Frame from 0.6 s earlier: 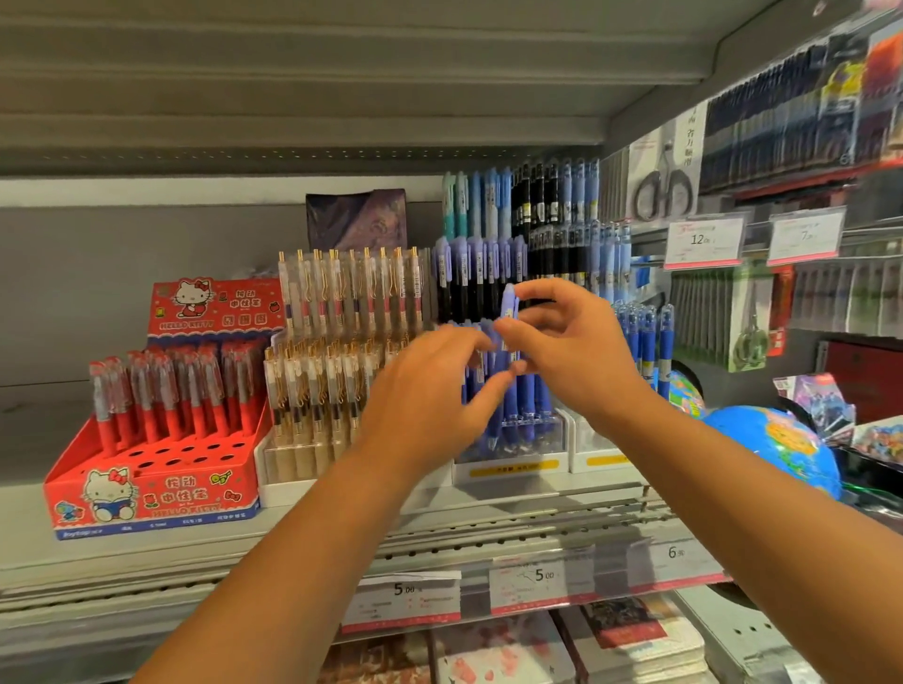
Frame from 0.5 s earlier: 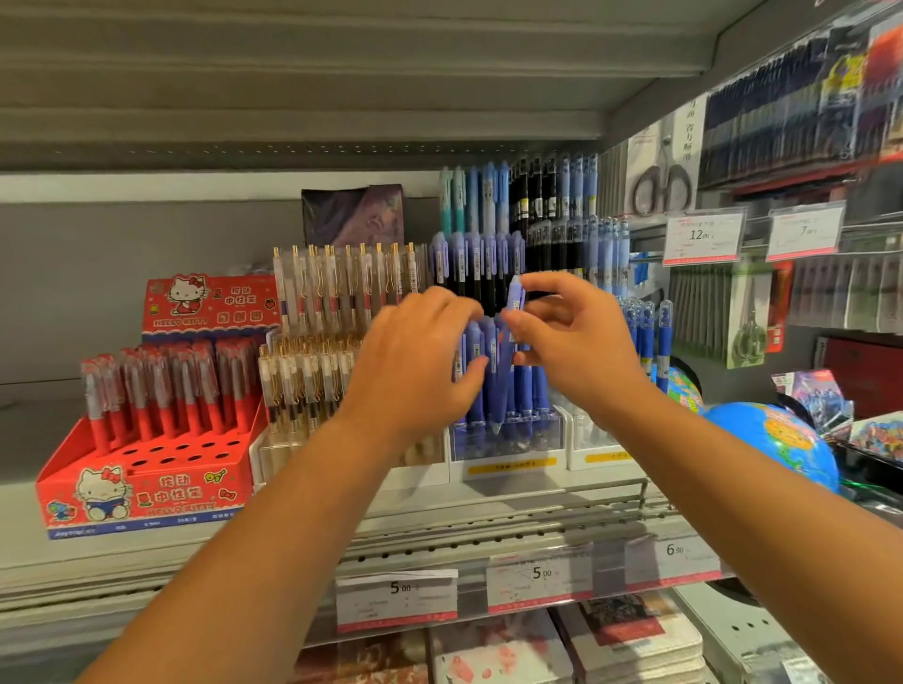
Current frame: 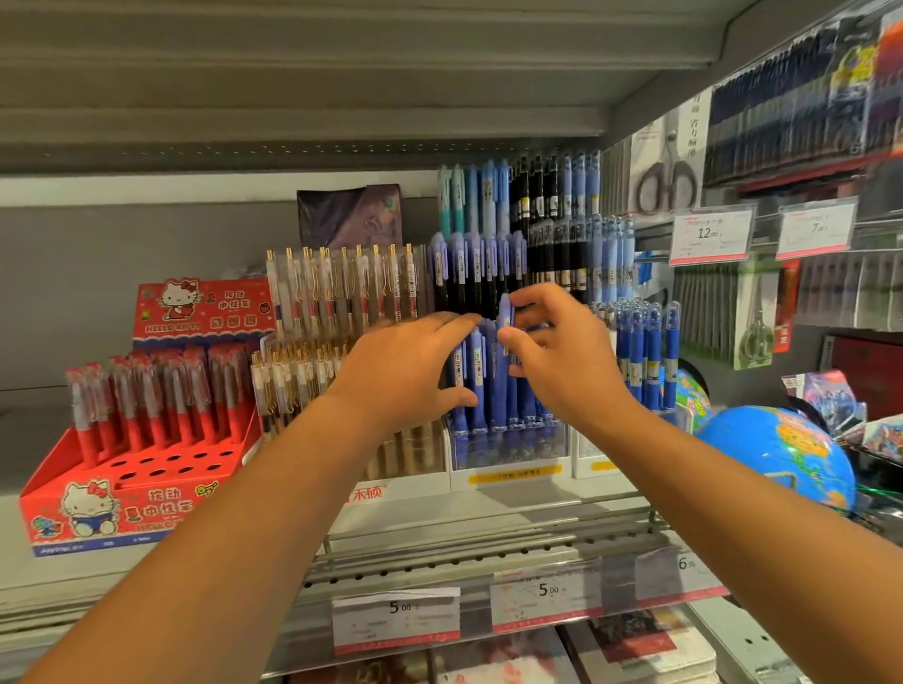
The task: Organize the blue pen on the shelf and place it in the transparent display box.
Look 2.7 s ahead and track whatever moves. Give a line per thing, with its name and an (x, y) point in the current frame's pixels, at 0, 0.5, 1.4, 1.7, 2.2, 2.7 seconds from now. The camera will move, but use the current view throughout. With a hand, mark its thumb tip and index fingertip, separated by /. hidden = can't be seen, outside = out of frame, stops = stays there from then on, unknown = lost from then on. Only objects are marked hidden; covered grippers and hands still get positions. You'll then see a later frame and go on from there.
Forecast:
left hand: (481, 393)/(478, 302) (487, 388)/(477, 297) (501, 367)/(500, 303) (480, 356)/(473, 285) (327, 362)/(302, 320) (229, 390)/(231, 359)
right hand: (502, 322)/(506, 297) (495, 356)/(500, 331) (571, 333)/(529, 305) (545, 340)/(519, 289) (454, 352)/(468, 297) (373, 380)/(402, 301)

